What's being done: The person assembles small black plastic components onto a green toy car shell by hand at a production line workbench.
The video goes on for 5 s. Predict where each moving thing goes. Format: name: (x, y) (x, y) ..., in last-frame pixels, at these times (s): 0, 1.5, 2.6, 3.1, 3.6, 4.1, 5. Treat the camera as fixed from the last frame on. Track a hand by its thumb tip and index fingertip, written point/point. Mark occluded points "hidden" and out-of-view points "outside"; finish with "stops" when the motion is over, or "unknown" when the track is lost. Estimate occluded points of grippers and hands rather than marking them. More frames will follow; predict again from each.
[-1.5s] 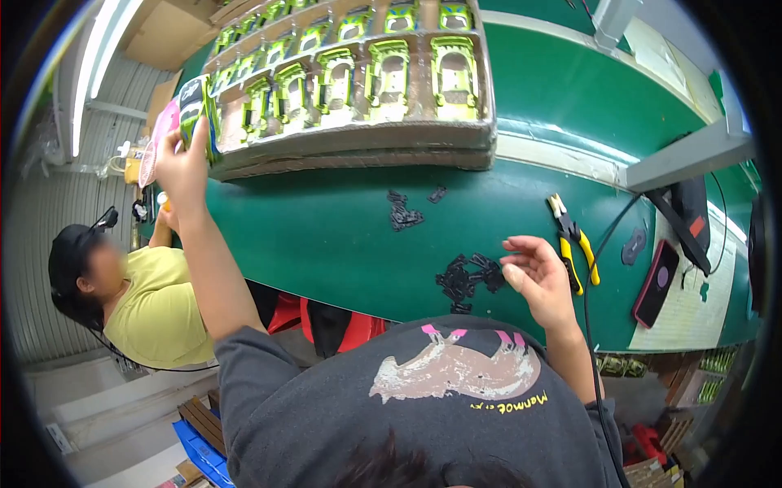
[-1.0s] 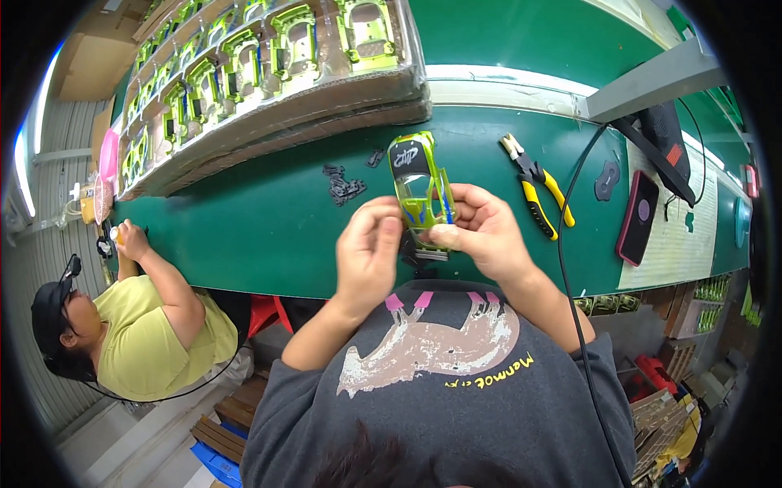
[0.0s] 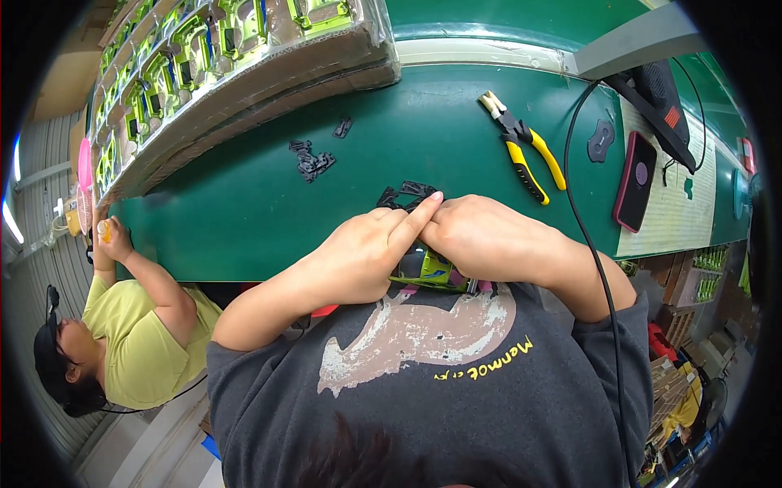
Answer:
green toy car shell: (428, 266) (389, 174) (326, 158) (377, 158) (403, 170) stops
small black plastic door panel: hidden hidden (412, 187) (414, 190) (404, 212) (415, 217) (412, 212)
left hand: (378, 266)/(432, 194) (360, 202)/(360, 163) (315, 200)/(293, 163) (352, 198)/(340, 154) (365, 211)/(364, 158) (368, 200)/(365, 161) (385, 206)/(369, 151)
right hand: (447, 247)/(440, 236) (412, 218)/(409, 199) (417, 186)/(412, 165) (427, 184)/(432, 177) (415, 214)/(404, 197) (410, 238)/(403, 214) (420, 221)/(412, 202)

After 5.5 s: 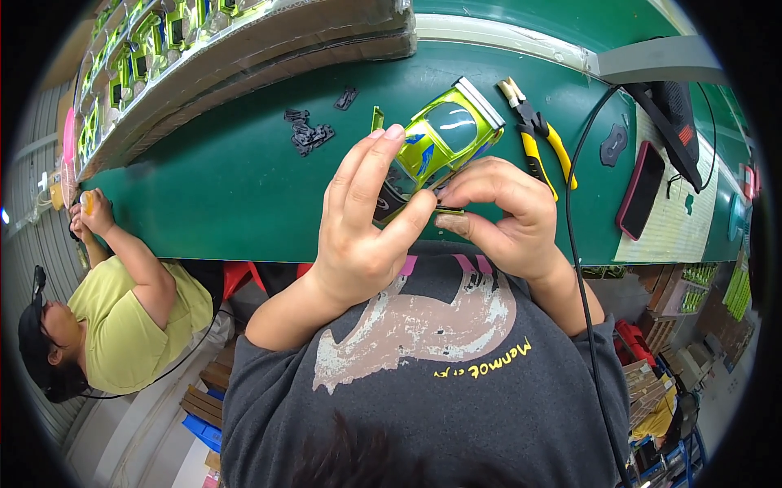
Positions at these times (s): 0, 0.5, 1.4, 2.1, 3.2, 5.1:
green toy car shell: (434, 146) (434, 148) (409, 160) (286, 161) (371, 194) (438, 287)
small black plastic door panel: (447, 207) (440, 207) (408, 213) (306, 208) (353, 249) (398, 323)
small black plastic door panel: hidden hidden hidden (356, 103) (445, 168) (421, 234)
left hand: (412, 211)/(419, 192) (405, 212)/(418, 197) (378, 196)/(363, 151) (278, 186)/(246, 170) (346, 222)/(340, 174) (394, 277)/(416, 250)
right hand: (438, 224)/(450, 204) (433, 222)/(445, 207) (419, 224)/(426, 212) (354, 117)/(358, 97) (444, 181)/(426, 154) (438, 233)/(438, 223)

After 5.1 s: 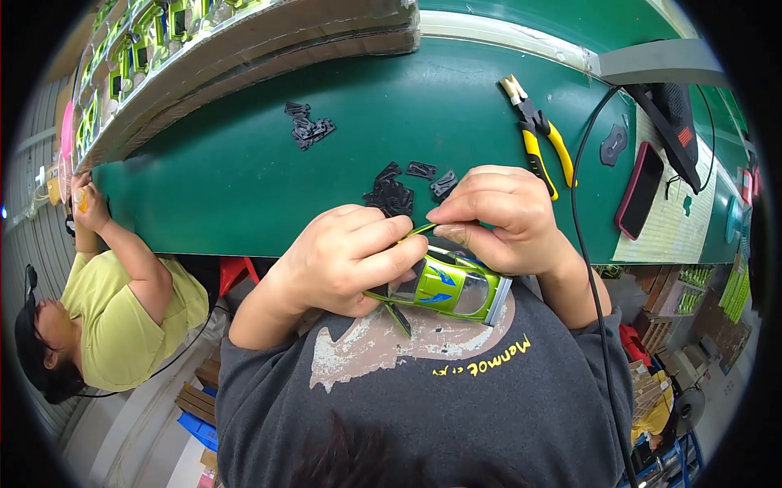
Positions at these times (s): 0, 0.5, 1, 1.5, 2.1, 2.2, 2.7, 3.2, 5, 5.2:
green toy car shell: (440, 283) (401, 160) (409, 159) (405, 160) (450, 283) (451, 282) (448, 274) (405, 232) (99, 93) (99, 93)
green toy car shell: hidden hidden hidden hidden hidden hidden hidden hidden (114, 86) (51, 108)
small black plastic door panel: (400, 318) (329, 169) (353, 144) (330, 175) (401, 317) (401, 317) (399, 305) hidden hidden hidden
small black plastic door panel: (424, 229) (424, 195) (429, 195) (433, 195) (441, 233) (444, 234) (443, 221) hidden hidden hidden
left hand: (396, 272)/(418, 245) (371, 191)/(401, 177) (376, 175)/(415, 178) (378, 197)/(407, 183) (410, 268)/(438, 207) (411, 268)/(439, 205) (412, 254)/(436, 186) (392, 216)/(407, 146) (119, 82)/(101, 99) (74, 102)/(68, 124)
right hand: (441, 229)/(441, 219) (448, 206)/(444, 179) (442, 205)/(432, 185) (463, 188)/(461, 159) (459, 243)/(457, 221) (459, 241)/(458, 221) (459, 238)/(455, 195) (415, 264)/(410, 165) (408, 155)/(394, 111) (399, 129)/(386, 102)

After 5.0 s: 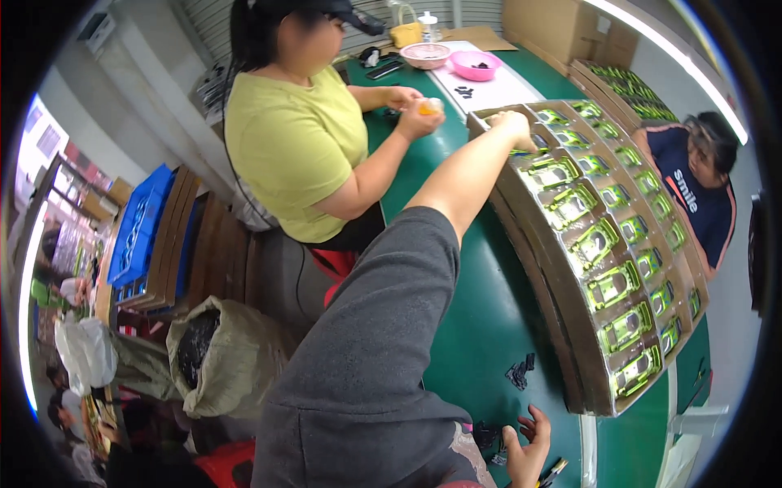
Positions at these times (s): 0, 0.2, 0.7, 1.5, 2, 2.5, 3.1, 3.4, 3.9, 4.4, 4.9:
green toy car shell: (525, 145) (558, 120) (548, 372) (502, 433) (465, 476) (485, 469) (541, 413) (541, 418) (552, 426) (540, 387) (532, 394)
small black plastic door panel: (504, 443) (504, 443) (504, 443) (504, 443) (504, 443) (504, 443) (504, 443) (504, 443) (504, 443) (496, 436) (521, 438)
left hand: (531, 155)/(513, 127) (559, 156)/(533, 133) (532, 399)/(520, 376) (480, 426)/(520, 410) (457, 450)/(491, 470) (475, 451)/(496, 463) (502, 410)/(525, 392) (502, 407)/(532, 393) (521, 404)/(551, 398) (509, 382)/(537, 365) (503, 390)/(526, 374)
right hand: (505, 429)/(529, 409) (521, 418)/(534, 403) (541, 396)/(547, 381) (515, 438)/(515, 423) (485, 474)/(478, 459) (502, 465)/(499, 455) (526, 452)/(538, 443) (513, 448)/(537, 439) (527, 455)/(540, 439) (496, 438)/(505, 436) (519, 441)/(522, 433)

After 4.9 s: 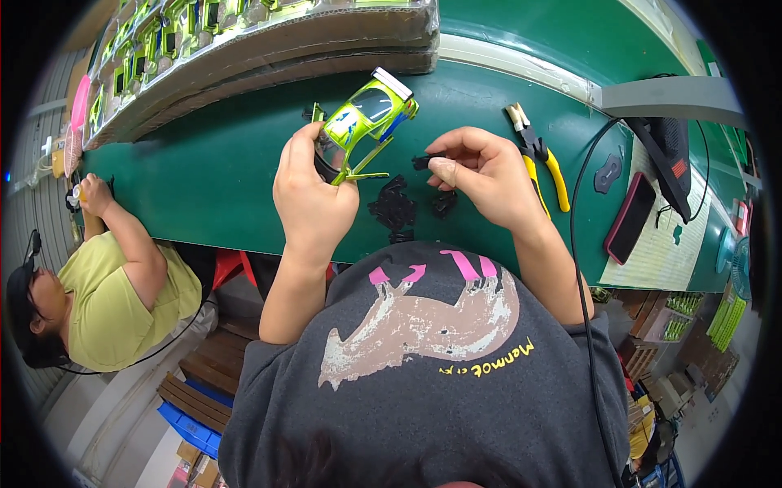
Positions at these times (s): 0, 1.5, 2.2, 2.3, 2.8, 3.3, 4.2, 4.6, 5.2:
green toy car shell: (363, 124) (416, 144) (418, 139) (419, 135) (420, 141) (417, 146) (286, 169) (258, 168) (336, 174)
small black plastic door panel: (425, 161) (409, 197) (439, 195) (439, 188) (435, 202) (422, 203) (309, 211) (284, 211) (326, 236)
left hand: (336, 164)/(321, 130) (372, 178)/(372, 131) (399, 198)/(423, 171) (401, 195)/(419, 173) (398, 203)/(409, 193) (390, 198)/(377, 123) (284, 207)/(260, 175) (258, 189)/(230, 177) (328, 198)/(310, 161)
right hand: (431, 165)/(423, 155) (411, 207)/(408, 186) (431, 195)/(432, 179) (432, 195)/(439, 177) (433, 209)/(443, 194) (431, 211)/(443, 197) (350, 188)/(348, 167) (315, 119)/(324, 104) (412, 116)/(402, 106)

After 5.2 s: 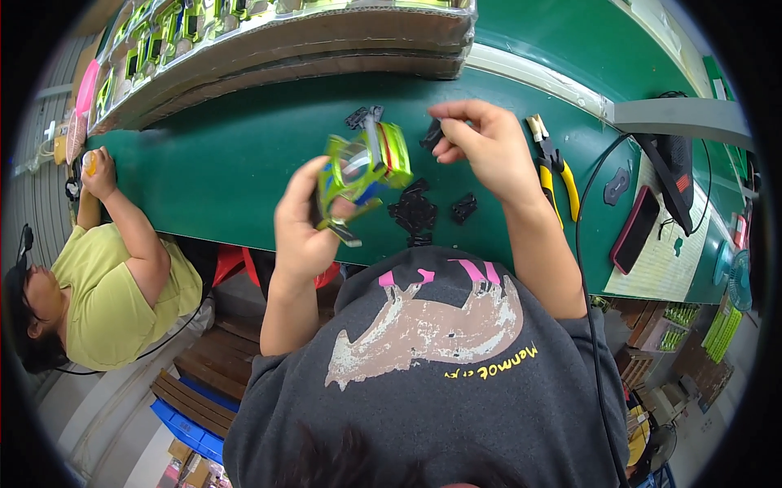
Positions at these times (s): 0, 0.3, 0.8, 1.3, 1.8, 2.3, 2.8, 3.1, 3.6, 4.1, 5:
green toy car shell: (359, 173) (422, 169) (449, 240) (456, 256) (461, 278) (460, 282) (463, 291) (436, 199) (428, 164) (429, 172) (460, 291)
small black plastic door panel: (346, 235) (399, 230) (415, 276) (422, 290) (423, 311) (421, 315) (421, 321) (403, 256) (372, 150) (365, 181) (422, 320)
small black plastic door panel: (433, 134) (437, 153) (446, 193) (453, 204) (450, 227) (449, 228) (450, 239) (447, 225) (442, 203) (449, 203) (456, 245)
left hand: (351, 197)/(333, 158) (420, 202)/(413, 162) (416, 225)/(413, 157) (425, 249)/(444, 215) (414, 266)/(442, 238) (414, 275)/(442, 244) (412, 280)/(445, 248) (412, 217)/(419, 187) (402, 184)/(433, 186) (404, 205)/(425, 195) (429, 279)/(462, 216)
right hand: (438, 120)/(426, 109) (446, 147)/(433, 132) (466, 191)/(467, 179) (458, 209)/(469, 196) (465, 228)/(465, 214) (462, 230)/(465, 219) (457, 244)/(458, 231) (473, 208)/(472, 182) (457, 212)/(452, 195) (471, 210)/(466, 191) (472, 244)/(475, 232)

